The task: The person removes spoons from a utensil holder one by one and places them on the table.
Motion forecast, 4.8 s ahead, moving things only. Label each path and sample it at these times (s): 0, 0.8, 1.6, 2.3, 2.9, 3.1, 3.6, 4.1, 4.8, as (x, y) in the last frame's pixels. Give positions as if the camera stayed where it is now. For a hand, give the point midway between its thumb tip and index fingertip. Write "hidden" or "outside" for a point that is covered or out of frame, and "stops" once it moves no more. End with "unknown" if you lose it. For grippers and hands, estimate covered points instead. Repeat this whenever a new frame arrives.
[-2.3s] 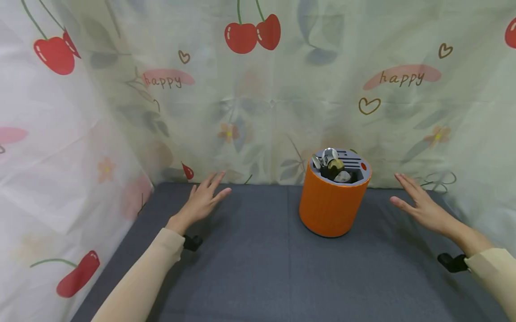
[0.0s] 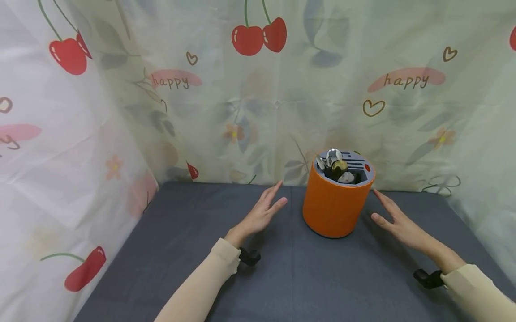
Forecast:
orange cylindrical utensil holder: (338, 197) (338, 197) (338, 197) (338, 196) (338, 196) (337, 196) (338, 197) (330, 192) (300, 186)
silver spoon with cream handle: (334, 156) (334, 156) (334, 156) (334, 156) (334, 156) (334, 156) (334, 156) (328, 152) (309, 150)
gold spoon with dark teal handle: (339, 166) (339, 166) (339, 166) (339, 166) (339, 166) (339, 166) (339, 166) (332, 162) (301, 156)
left hand: (284, 188) (292, 190) (300, 191) (305, 192) (311, 196) (311, 196) (311, 196) (304, 192) (276, 186)
right hand: (369, 200) (360, 202) (359, 204) (354, 205) stops

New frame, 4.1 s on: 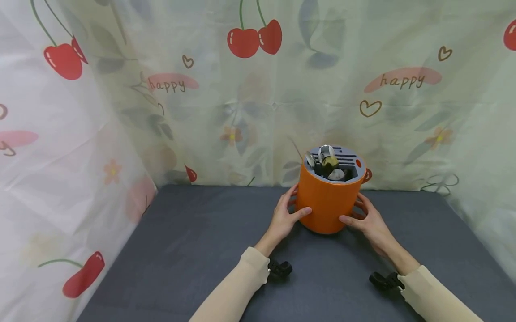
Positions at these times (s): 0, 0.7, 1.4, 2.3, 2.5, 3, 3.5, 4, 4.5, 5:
orange cylindrical utensil holder: (329, 192) (298, 187) (267, 194) (254, 201) stops
silver spoon with cream handle: (326, 153) (306, 151) (273, 159) (258, 166) stops
gold spoon with dark teal handle: (330, 163) (298, 157) (264, 164) (249, 172) stops
left hand: (303, 193) (274, 188) (245, 193) (232, 201) (231, 202) (232, 202) (232, 202) (227, 194) (224, 185) (227, 185)
right hand: (345, 200) (315, 195) (284, 201) (270, 210) (269, 210) (269, 210) (270, 210) (273, 206) (278, 200) (281, 192)

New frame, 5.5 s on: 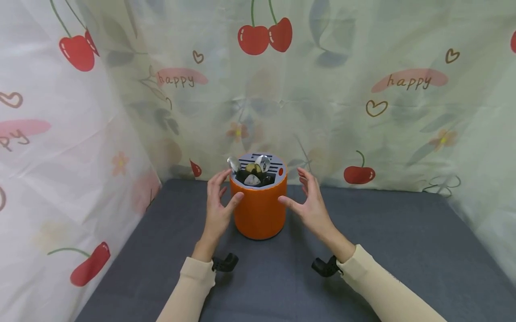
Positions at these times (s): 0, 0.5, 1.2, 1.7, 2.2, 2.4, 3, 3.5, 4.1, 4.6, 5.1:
right hand: (288, 180) (286, 173) (278, 162) (276, 160) (268, 162) (265, 163) (262, 158) (261, 156) (256, 164) (264, 145) (270, 135)

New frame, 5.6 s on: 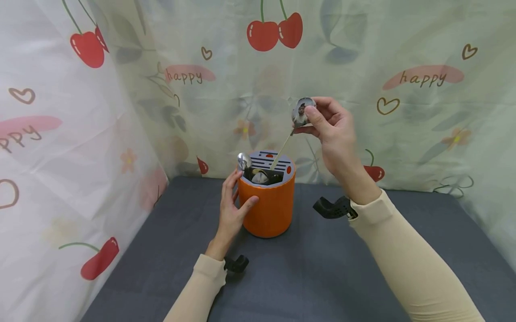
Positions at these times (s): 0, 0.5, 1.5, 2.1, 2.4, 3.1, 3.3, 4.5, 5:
silver spoon with cream handle: (287, 140) (327, 145) (324, 215) (320, 238) (323, 244) (320, 250) stops
right hand: (304, 108) (335, 117) (322, 181) (316, 201) (319, 208) (316, 217) (317, 217) (322, 200) (327, 191)

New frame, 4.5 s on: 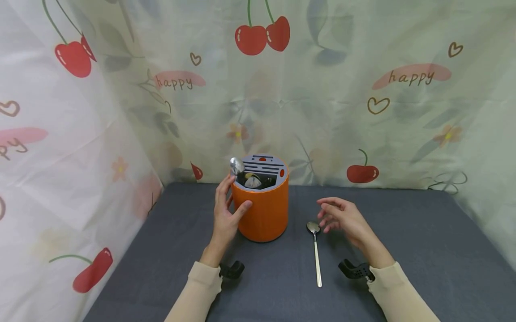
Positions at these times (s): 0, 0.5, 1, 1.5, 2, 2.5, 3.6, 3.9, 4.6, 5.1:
gold spoon with dark teal handle: (250, 177) (250, 177) (250, 177) (250, 177) (250, 177) (250, 177) (251, 176) (251, 175) (261, 171) (266, 166)
right hand: (317, 202) (320, 193) (317, 180) (312, 166) (304, 155) (292, 150) (253, 169) (250, 175) (258, 165) (267, 152)

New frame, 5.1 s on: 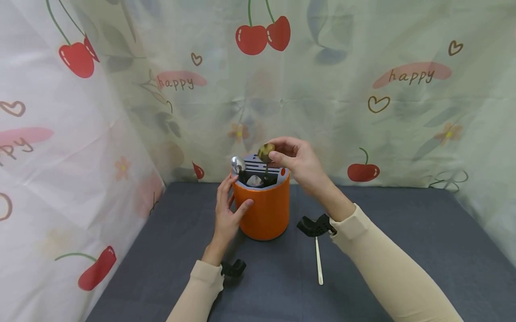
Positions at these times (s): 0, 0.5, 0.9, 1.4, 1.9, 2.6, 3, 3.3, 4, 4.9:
gold spoon with dark teal handle: (267, 165) (276, 153) (299, 140) (321, 149) (334, 170) (335, 192) (337, 206) (339, 215) (342, 240) (340, 249)
right hand: (268, 151) (284, 128) (310, 112) (327, 121) (338, 142) (337, 164) (336, 175) (335, 182) (335, 201) (333, 214)

